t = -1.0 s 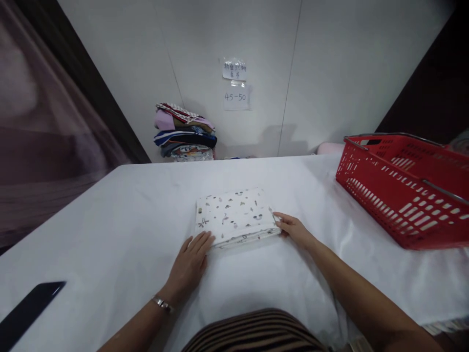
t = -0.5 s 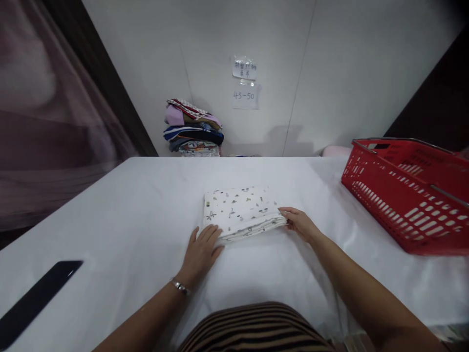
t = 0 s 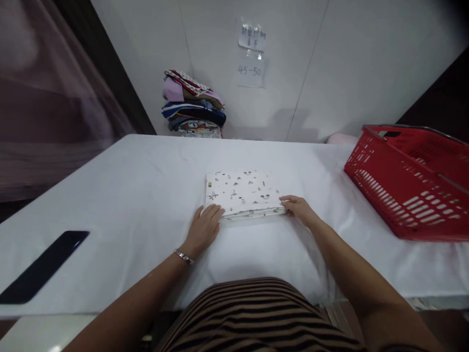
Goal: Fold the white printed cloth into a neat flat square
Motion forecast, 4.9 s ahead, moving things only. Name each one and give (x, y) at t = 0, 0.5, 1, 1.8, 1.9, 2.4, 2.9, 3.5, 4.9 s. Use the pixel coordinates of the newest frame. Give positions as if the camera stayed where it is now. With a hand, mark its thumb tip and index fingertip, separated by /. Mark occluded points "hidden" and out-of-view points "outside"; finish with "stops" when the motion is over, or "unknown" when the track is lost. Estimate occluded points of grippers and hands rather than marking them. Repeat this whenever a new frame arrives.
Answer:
white printed cloth: (243, 195) (240, 194) (243, 196) (242, 198) (241, 198) (241, 197) (241, 196) (241, 197) (263, 198)
left hand: (215, 223)/(225, 212) (226, 218)/(227, 212) (225, 216)/(226, 213) (222, 216)/(226, 215) (221, 216)/(226, 216) (226, 220)/(227, 215) (224, 215)/(226, 214) (223, 219)/(226, 217) (231, 195)/(229, 196)
right hand: (282, 203)/(280, 200) (262, 213)/(257, 208) (259, 210)/(255, 207) (261, 209)/(257, 210) (261, 209)/(256, 209) (258, 215)/(255, 209) (260, 211)/(256, 209) (258, 215)/(254, 211) (289, 182)/(294, 180)

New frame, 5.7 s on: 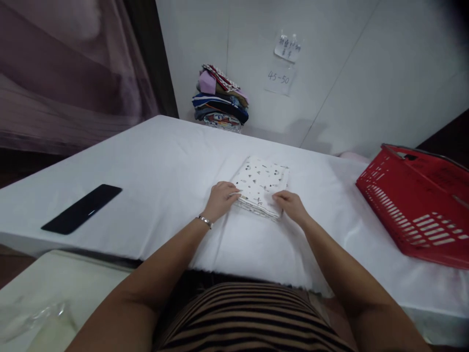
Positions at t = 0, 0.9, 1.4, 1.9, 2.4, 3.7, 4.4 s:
left hand: (240, 194)/(240, 193) (242, 199)/(244, 201) (244, 200)/(245, 201) (245, 201)/(245, 202) (246, 204)/(248, 200) (248, 203)/(251, 204) (256, 203)/(256, 206)
right hand: (275, 195)/(273, 197) (269, 208)/(267, 212) (267, 210)/(264, 209) (268, 211)/(265, 210) (271, 208)/(267, 206) stops

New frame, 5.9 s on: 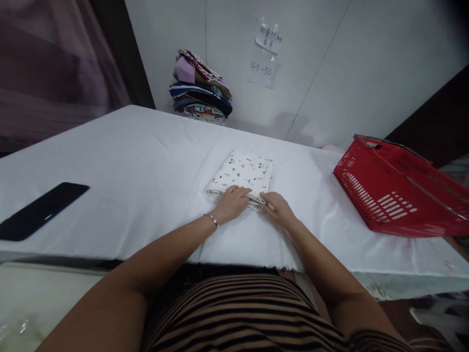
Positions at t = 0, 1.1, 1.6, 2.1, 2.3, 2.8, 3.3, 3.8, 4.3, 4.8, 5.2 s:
left hand: (247, 202)/(248, 203) (239, 201)/(240, 203) (215, 193)/(220, 188) (213, 188)/(219, 185) (210, 190)/(215, 188) (213, 193)/(208, 190) (209, 194)/(211, 193) (223, 196)/(223, 199) (226, 198)/(225, 201) (236, 202)/(240, 201) (242, 201)/(244, 202)
right hand: (262, 206)/(258, 197) (267, 208)/(259, 204) (253, 206)/(247, 201) (235, 199)/(233, 192) (233, 193)/(230, 191) (231, 197)/(229, 193) (230, 192)/(232, 195) (245, 181)/(242, 182) (255, 180)/(256, 176) (253, 180)/(255, 177) (251, 178)/(251, 173)

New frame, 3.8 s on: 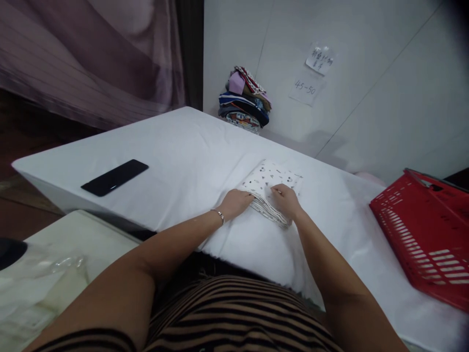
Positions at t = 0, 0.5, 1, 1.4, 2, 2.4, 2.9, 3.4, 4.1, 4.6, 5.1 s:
left hand: (251, 200)/(249, 203) (252, 202)/(250, 205) (262, 208)/(265, 209) (267, 209)/(268, 211) (267, 213)/(267, 216) (269, 212)/(268, 215) (270, 213)/(267, 216) (272, 215)/(271, 217) (269, 218)/(267, 220) (266, 225)/(270, 222) (237, 197)/(234, 188)
right hand: (274, 190)/(270, 191) (282, 191)/(283, 188) (280, 191)/(282, 188) (278, 188)/(279, 184) (279, 188)/(279, 184) (279, 188)/(279, 184) (279, 188)/(280, 184) (280, 188)/(280, 185) (283, 186)/(283, 184) (258, 206)/(254, 195) (262, 214)/(258, 199)

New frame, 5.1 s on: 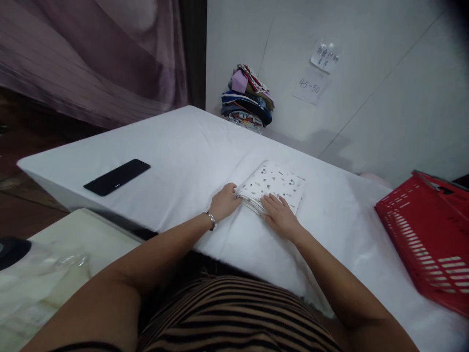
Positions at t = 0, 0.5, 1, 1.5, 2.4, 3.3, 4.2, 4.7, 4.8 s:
white printed cloth: (273, 189) (273, 191) (273, 192) (274, 192) (272, 193) (270, 195) (263, 172) (267, 168) (267, 167)
left hand: (239, 198)/(236, 188) (238, 194)/(241, 193) (238, 193)/(241, 189) (256, 201)/(258, 191) (272, 186)/(271, 174) (269, 184)/(266, 173) (257, 152)/(250, 151) (278, 195)/(279, 191) (280, 195)/(279, 194)
right hand: (264, 216)/(260, 200) (266, 222)/(261, 204) (265, 221)/(260, 205) (263, 223)/(260, 204) (277, 192)/(282, 185) (291, 182)/(297, 178) (287, 166)/(295, 161) (289, 187)/(288, 187) (288, 190)/(288, 195)

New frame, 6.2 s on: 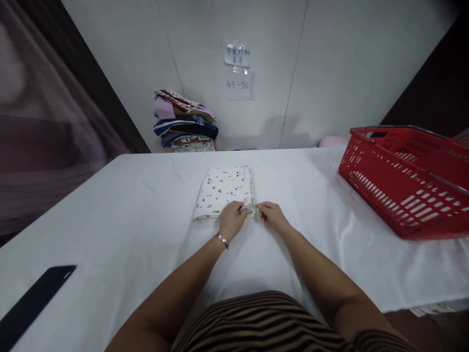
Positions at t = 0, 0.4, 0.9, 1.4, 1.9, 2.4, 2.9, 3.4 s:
left hand: (245, 210)/(247, 209) (244, 209)/(243, 209) (243, 208)/(242, 208) (244, 210)/(244, 209) (245, 211)/(245, 209) (246, 213)/(249, 209) (248, 220)/(253, 214) (247, 221)/(253, 214)
right hand: (257, 207)/(256, 209) (254, 211)/(256, 213) (253, 213)/(251, 211) (251, 213)/(253, 211) (251, 212)/(255, 216) (252, 212)/(254, 215) (258, 198)/(257, 201) (247, 192)/(250, 194)

